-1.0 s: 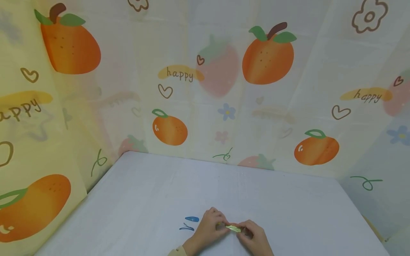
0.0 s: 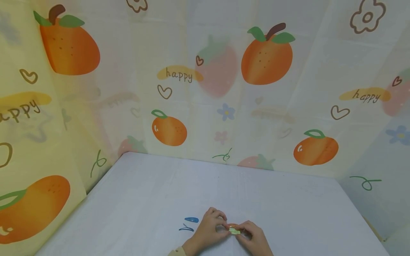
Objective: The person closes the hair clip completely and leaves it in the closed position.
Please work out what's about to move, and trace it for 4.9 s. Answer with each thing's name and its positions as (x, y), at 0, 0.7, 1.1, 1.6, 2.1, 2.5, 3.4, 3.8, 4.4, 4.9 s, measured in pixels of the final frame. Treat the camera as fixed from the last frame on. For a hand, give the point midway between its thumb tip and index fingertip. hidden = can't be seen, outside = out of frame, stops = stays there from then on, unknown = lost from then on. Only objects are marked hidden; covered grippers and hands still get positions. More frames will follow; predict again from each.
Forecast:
left hand: (226, 229) (225, 230) (225, 231) (223, 225) (212, 225) (203, 229) stops
right hand: (232, 230) (232, 231) (232, 231) (230, 229) (214, 234) (212, 235) (212, 233) stops

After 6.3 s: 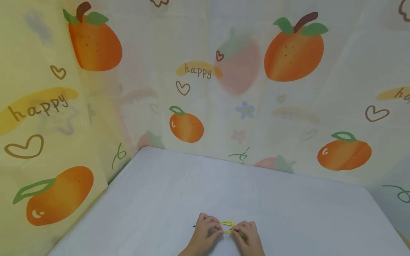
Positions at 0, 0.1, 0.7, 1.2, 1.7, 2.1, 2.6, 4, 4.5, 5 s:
left hand: (219, 231) (219, 230) (219, 230) (219, 228) (218, 228) (218, 228) (218, 230) (215, 228) (198, 223) (193, 224)
right hand: (227, 229) (227, 229) (227, 227) (227, 230) (228, 230) (227, 230) (227, 232) (227, 232) (227, 232) (204, 227)

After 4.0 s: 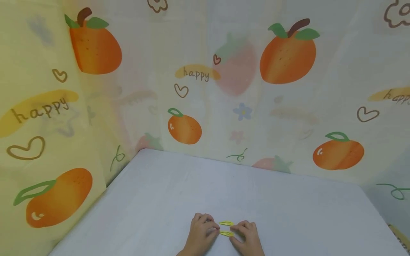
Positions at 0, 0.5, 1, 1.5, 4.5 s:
left hand: (214, 228) (197, 223) (192, 224) stops
right hand: (226, 231) (226, 231) (203, 227) (202, 229) (202, 225)

